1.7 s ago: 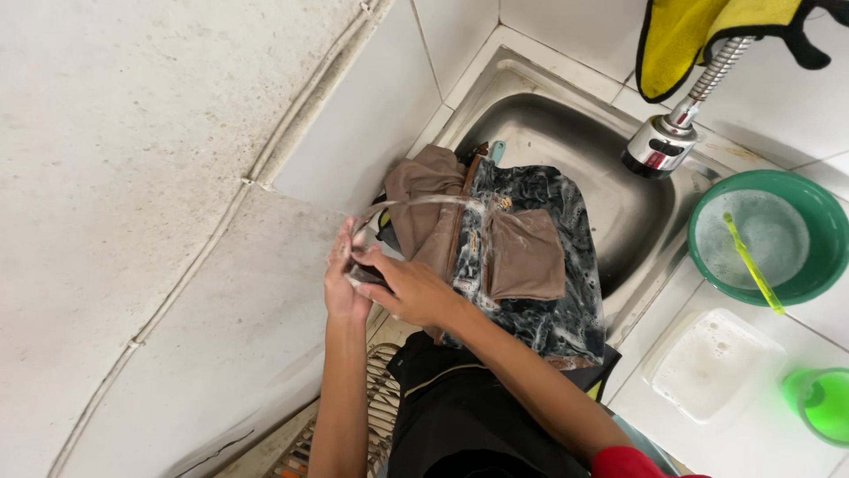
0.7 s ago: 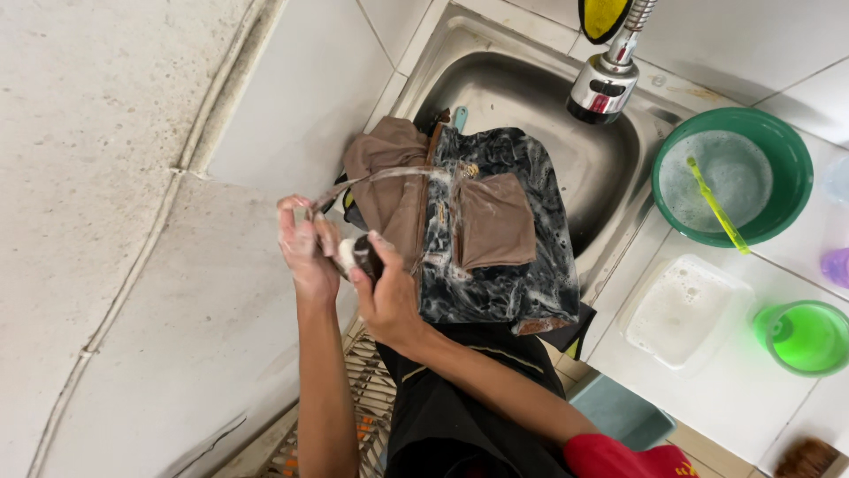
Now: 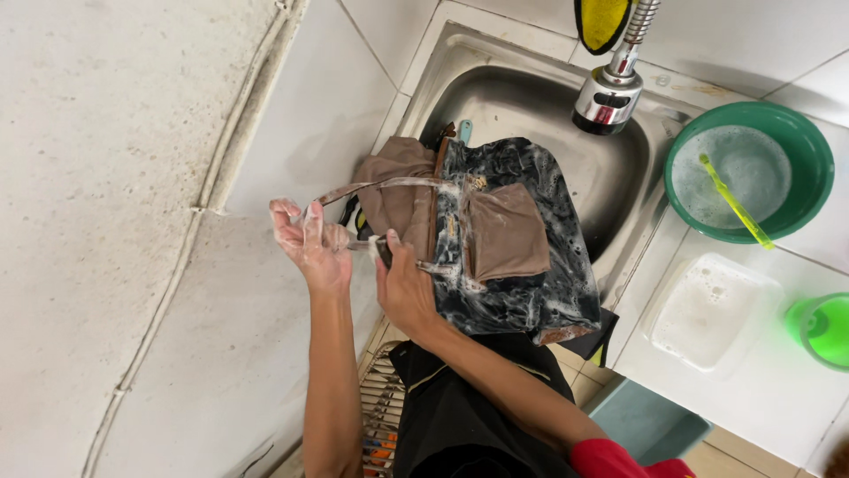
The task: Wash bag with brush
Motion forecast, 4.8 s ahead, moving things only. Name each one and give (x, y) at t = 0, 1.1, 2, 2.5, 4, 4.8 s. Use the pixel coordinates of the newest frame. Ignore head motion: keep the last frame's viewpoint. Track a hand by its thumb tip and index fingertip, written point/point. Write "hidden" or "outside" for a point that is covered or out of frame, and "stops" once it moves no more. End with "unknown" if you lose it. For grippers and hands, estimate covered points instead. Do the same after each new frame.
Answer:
black bag with brown straps and lining: (484, 236) (479, 237) (504, 285) (570, 358) (484, 231) (494, 234)
white-bristled scrub brush: (382, 251) (577, 309) (582, 352) hidden (613, 255) (608, 329)
left hand: (307, 206)/(292, 215) (451, 335)/(439, 328) (459, 184)/(452, 194) (560, 245)/(544, 187) (475, 209)/(477, 176) (423, 295)/(419, 276)
right hand: (378, 261)/(390, 234) (571, 325)/(586, 304) (597, 301)/(611, 304) (518, 333)/(626, 280) (585, 197)/(601, 217) (576, 313)/(592, 332)

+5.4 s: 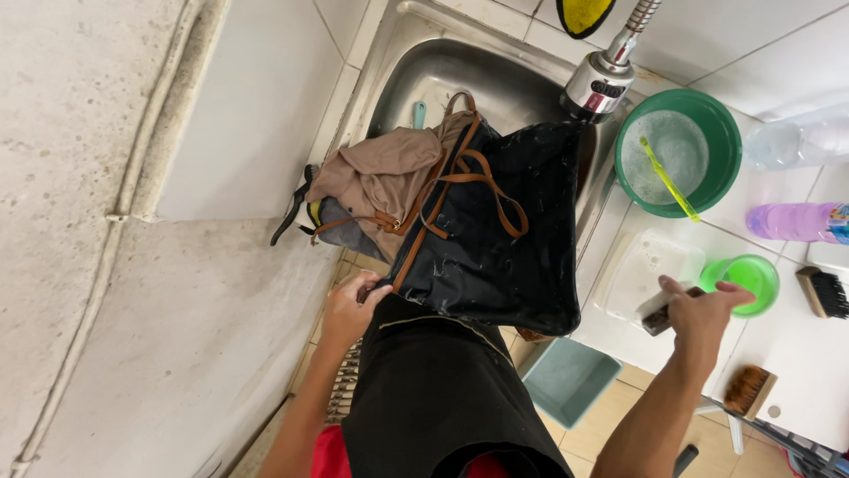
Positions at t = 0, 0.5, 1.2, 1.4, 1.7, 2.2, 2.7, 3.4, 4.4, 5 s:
black bag with brown straps and lining: (471, 219) (463, 223) (470, 226) (466, 225) (462, 228) (456, 227) (451, 218) (457, 202) (467, 205) (465, 206)
white-bristled scrub brush: (667, 311) (645, 283) (686, 266) (679, 277) (651, 283) (662, 288) (491, 286) (435, 251) (483, 267) (440, 262)
left hand: (389, 288)/(381, 283) (400, 311)/(408, 300) (417, 276)/(425, 319) (406, 285)/(392, 259) (413, 284)/(411, 304) (402, 284)/(399, 306) (396, 257)/(389, 289) (426, 255)/(420, 245) (431, 291)/(416, 299) (423, 295)/(411, 303)
right hand: (668, 279)/(716, 289) (633, 282)/(656, 283) (674, 265)/(705, 253) (679, 265)/(703, 258) (656, 270)/(685, 264) (668, 272)/(694, 277) (483, 275)/(511, 256) (439, 253)/(444, 240) (474, 271)/(488, 248) (434, 256)/(442, 238)

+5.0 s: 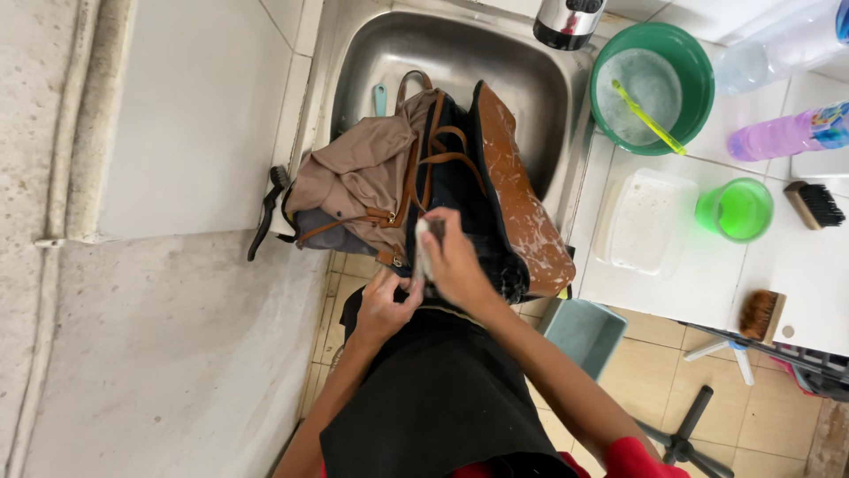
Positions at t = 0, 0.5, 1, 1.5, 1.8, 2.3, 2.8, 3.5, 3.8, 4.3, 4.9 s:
black bag with brown straps and lining: (444, 179) (444, 186) (453, 183) (449, 220) (446, 224) (441, 229) (436, 216) (437, 224) (429, 227) (442, 233) (437, 233)
white-bristled scrub brush: (430, 242) (550, 239) (580, 250) (645, 227) (652, 213) (499, 253) (463, 341) (480, 314) (541, 216) (505, 227) (397, 312)
left hand: (418, 281)/(407, 291) (356, 230)/(350, 246) (559, 334)/(550, 263) (523, 331)/(534, 327) (482, 330)/(419, 335) (451, 321)/(476, 337) (400, 319)/(386, 322) (379, 323)/(392, 324) (375, 328)/(401, 336) (406, 317)/(378, 327) (400, 314)/(388, 328)
right hand: (422, 236)/(427, 217) (548, 251)/(555, 230) (553, 270)/(564, 235) (638, 237)/(649, 209) (637, 216)/(644, 185) (489, 251)/(484, 232) (455, 354)/(444, 339) (474, 308)/(467, 296) (533, 225)/(529, 207) (497, 230)/(503, 208) (389, 315)/(382, 303)

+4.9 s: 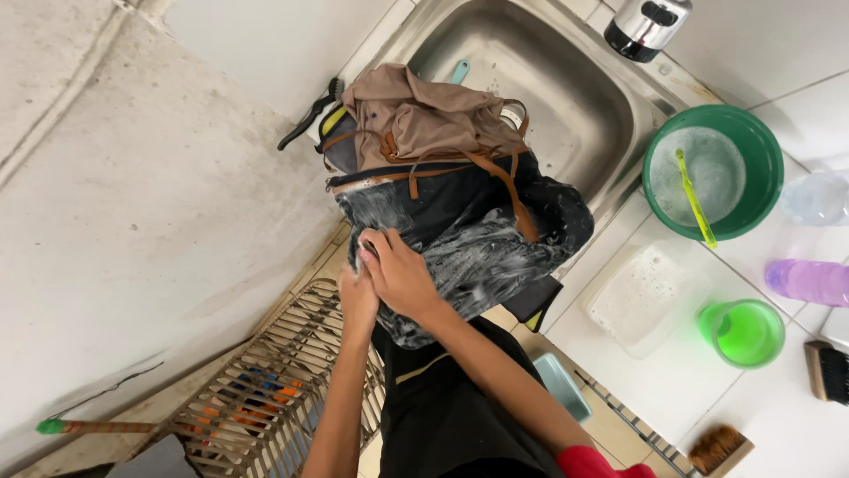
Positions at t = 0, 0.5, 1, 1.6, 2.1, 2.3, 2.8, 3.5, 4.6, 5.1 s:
black bag with brown straps and lining: (444, 206) (445, 201) (445, 192) (460, 193) (437, 198) (449, 183) (443, 195) (448, 195) (455, 201) (447, 209)
white-bristled scrub brush: (373, 254) (638, 253) (537, 237) (418, 177) (462, 162) (397, 187) (489, 174) (520, 241) (649, 291) (579, 226)
left hand: (374, 253)/(360, 268) (460, 273)/(455, 234) (467, 260)/(473, 232) (363, 202)/(372, 204) (352, 213)/(345, 225) (347, 199)/(342, 202) (366, 214)/(345, 210) (483, 221)/(481, 192) (557, 265)/(547, 219) (522, 277)/(525, 269)
right hand: (364, 251)/(365, 240) (620, 253)/(645, 226) (519, 235)/(538, 214) (405, 176)/(410, 166) (453, 159)/(456, 153) (389, 190)/(385, 178) (481, 178)/(484, 163) (506, 245)/(512, 222) (639, 296)/(660, 278) (579, 226)/(586, 211)

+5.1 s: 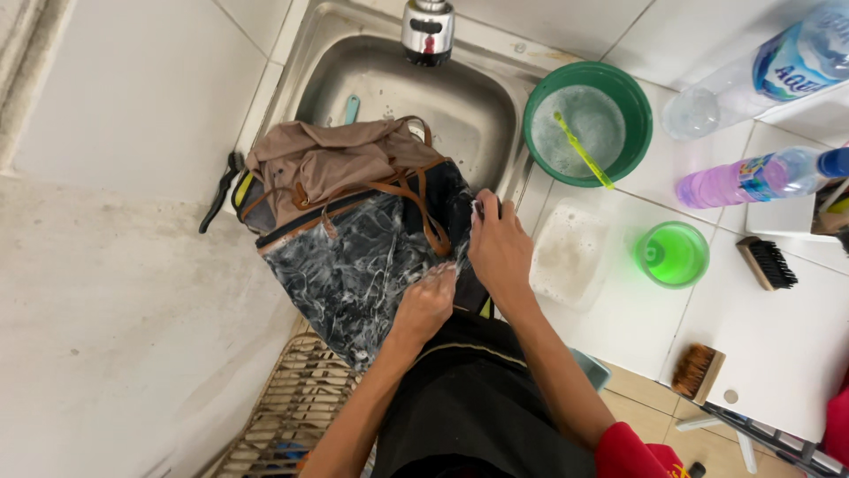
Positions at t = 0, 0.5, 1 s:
black bag with brown straps and lining: (365, 239) (364, 229) (371, 216)
white-bristled scrub brush: (479, 215) (468, 233) (482, 219)
left hand: (454, 277)/(455, 269) (453, 282)/(450, 297) (471, 224)/(482, 207)
right hand: (478, 216)/(481, 200) (460, 235)/(466, 221) (478, 220)/(488, 206)

